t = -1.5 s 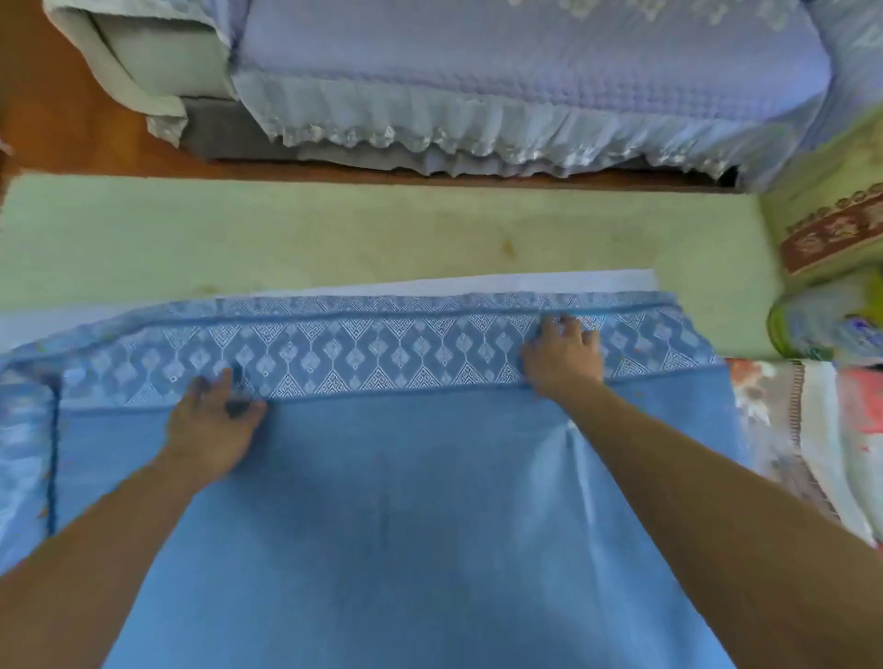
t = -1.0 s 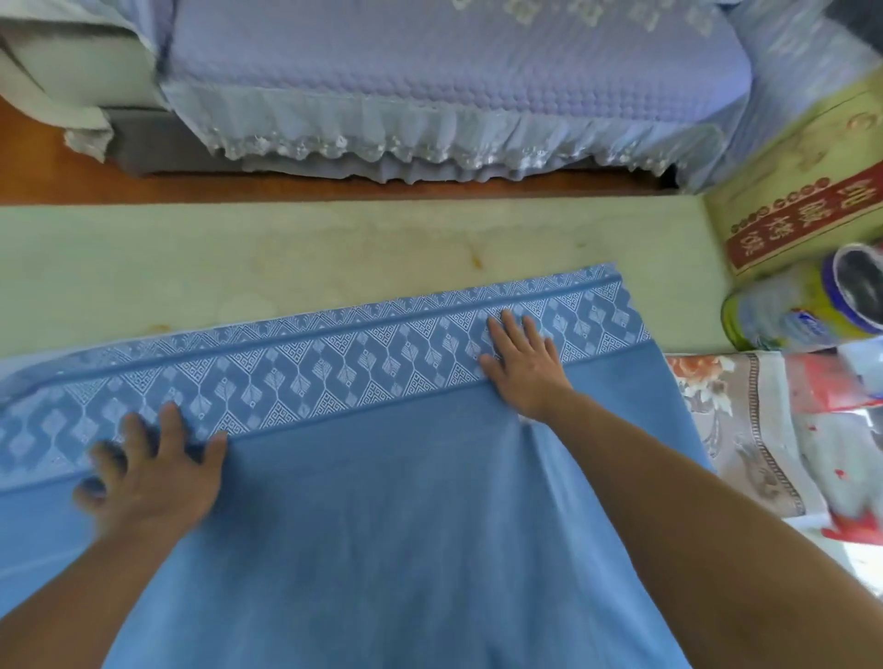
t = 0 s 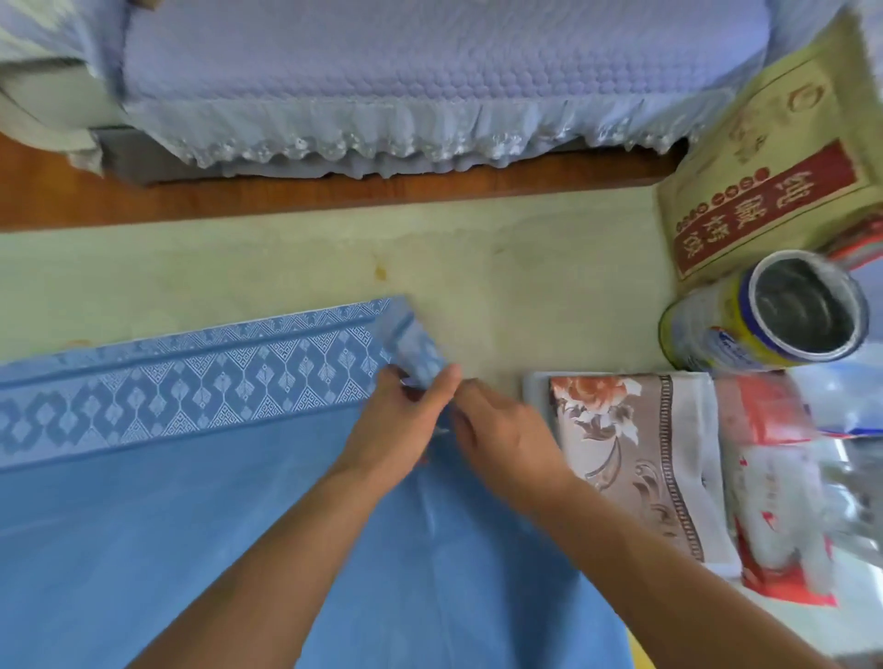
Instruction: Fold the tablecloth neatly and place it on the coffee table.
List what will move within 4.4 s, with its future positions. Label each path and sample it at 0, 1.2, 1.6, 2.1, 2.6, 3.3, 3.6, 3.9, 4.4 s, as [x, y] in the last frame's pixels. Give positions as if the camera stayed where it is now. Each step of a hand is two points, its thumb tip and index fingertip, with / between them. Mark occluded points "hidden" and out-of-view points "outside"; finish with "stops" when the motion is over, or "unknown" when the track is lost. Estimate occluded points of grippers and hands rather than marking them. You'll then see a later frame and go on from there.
blue patterned tablecloth: [166, 579] [347, 494] [275, 460] [257, 491] [57, 568] outside outside hidden outside
left hand: [460, 371]/[445, 387] outside [468, 433]/[470, 451] unknown
right hand: [461, 413]/[455, 406] outside [769, 455]/[769, 445] unknown

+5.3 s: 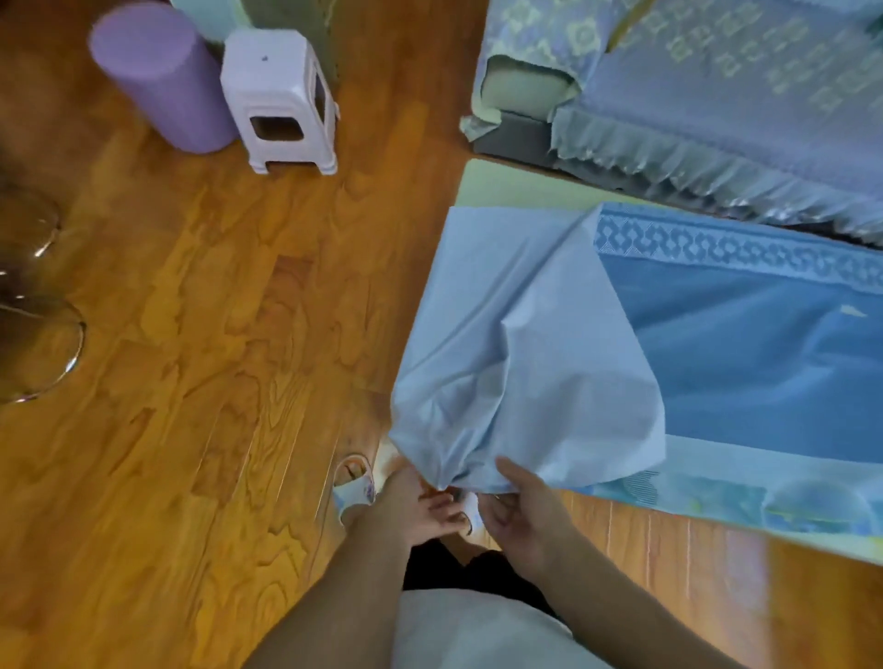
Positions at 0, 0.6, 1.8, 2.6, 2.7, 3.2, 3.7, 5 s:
blue patterned tablecloth: [642, 359] [557, 369] [666, 336] [693, 328] [673, 339] [581, 332] [549, 304] [493, 269]
left hand: [435, 466]/[454, 485] [378, 441]/[396, 434] [419, 324]/[411, 330] [331, 288]/[324, 308] [310, 331]/[304, 344] [318, 400]/[283, 424] [283, 424]/[258, 434] [414, 274]/[427, 290]
right hand: [486, 465]/[488, 465] [479, 486]/[486, 480] [541, 406]/[529, 408] [574, 403]/[570, 408] [545, 442]/[545, 446] [447, 387]/[422, 406] [487, 270]/[506, 246] [421, 292]/[417, 307]

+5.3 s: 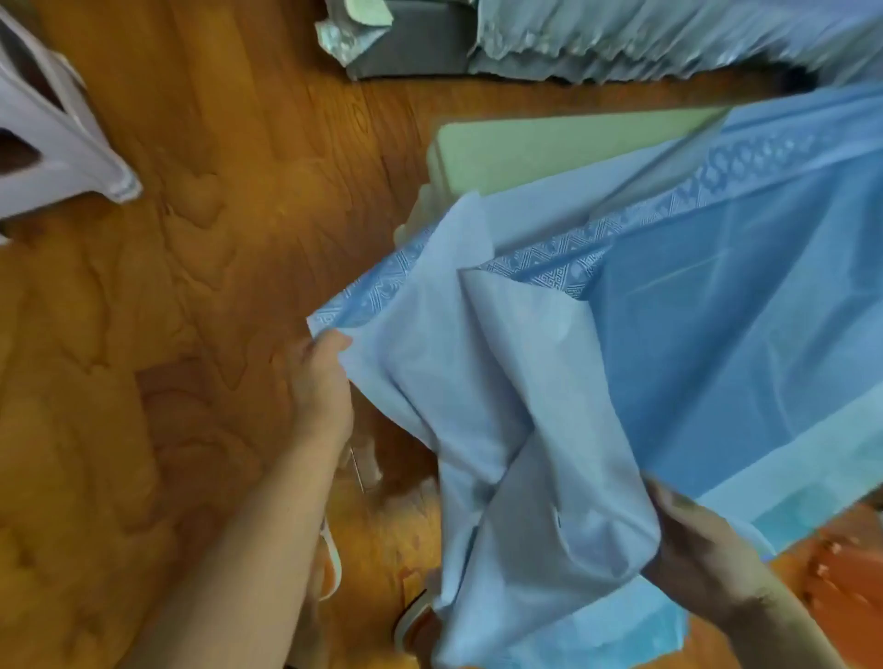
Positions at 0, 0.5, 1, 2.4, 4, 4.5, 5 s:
blue patterned tablecloth: [676, 359] [704, 367] [626, 332] outside outside outside outside
left hand: [356, 343]/[359, 333] [332, 308]/[345, 291] [304, 283]/[344, 273] [500, 28]/[573, 60] [235, 148]/[239, 154] unknown
right hand: [638, 494]/[597, 484] [502, 380]/[516, 415] [322, 358]/[313, 336] outside outside unknown

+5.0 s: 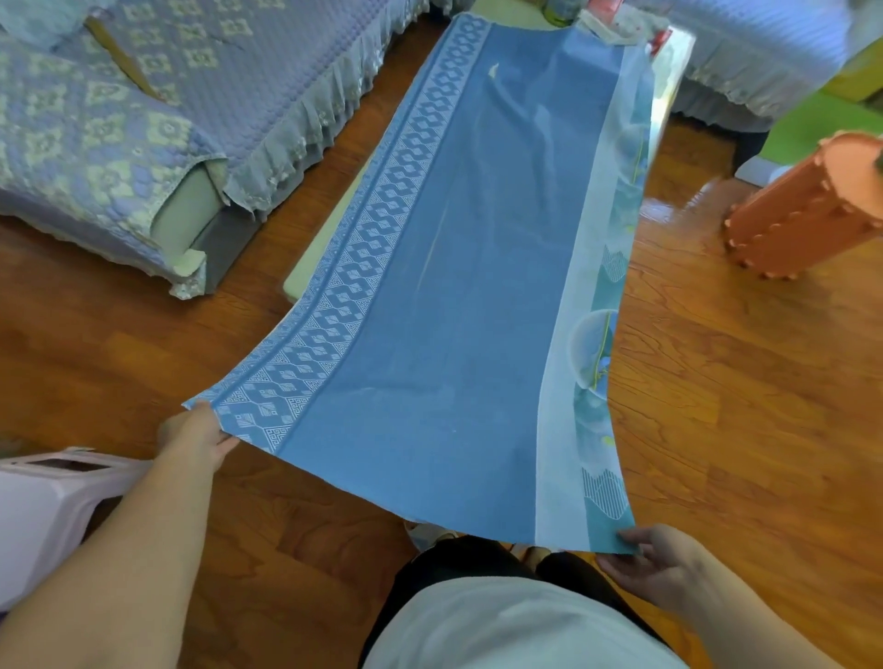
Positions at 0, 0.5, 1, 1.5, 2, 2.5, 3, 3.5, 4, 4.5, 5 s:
blue patterned tablecloth: [476, 241] [477, 247] [486, 242] [554, 159] [537, 183] [588, 148] [515, 270] [523, 246] [527, 184] [548, 149] [541, 157]
left hand: [218, 403]/[221, 406] [205, 397]/[197, 407] [238, 351]/[244, 341] [336, 87]/[347, 90] [536, 289]/[507, 284] [655, 217]/[607, 216] [563, 493]/[544, 485] [614, 328]/[588, 325] [639, 205]/[615, 192] [641, 200]/[616, 177] [620, 139]/[601, 152]
right hand: [634, 567]/[632, 564] [628, 581]/[616, 576] [637, 456]/[625, 451] [734, 233]/[743, 243] [641, 196]/[639, 194] [613, 187]/[613, 184] [554, 380]/[538, 381] [597, 223]/[575, 208] [647, 91]/[652, 92] [657, 52]/[660, 52] [599, 60]/[588, 55]

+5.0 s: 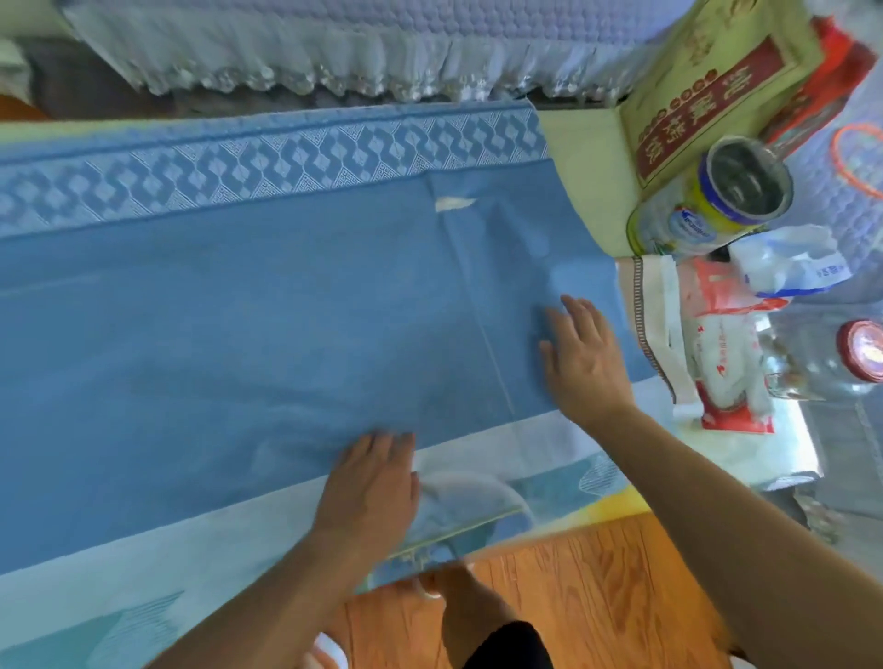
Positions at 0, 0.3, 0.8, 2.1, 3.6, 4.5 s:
blue patterned tablecloth: [221, 359] [239, 381] [239, 381] [227, 345] [243, 363] [186, 390]
left hand: [411, 479]/[403, 455] [493, 324]/[480, 292] [330, 443]/[307, 405] outside [388, 560]/[384, 480] [489, 403]/[507, 397]
right hand: [551, 340]/[558, 315] [517, 278]/[529, 245] [377, 365]/[368, 329] [300, 619]/[320, 607] [671, 463]/[663, 450] [544, 158]/[550, 168]

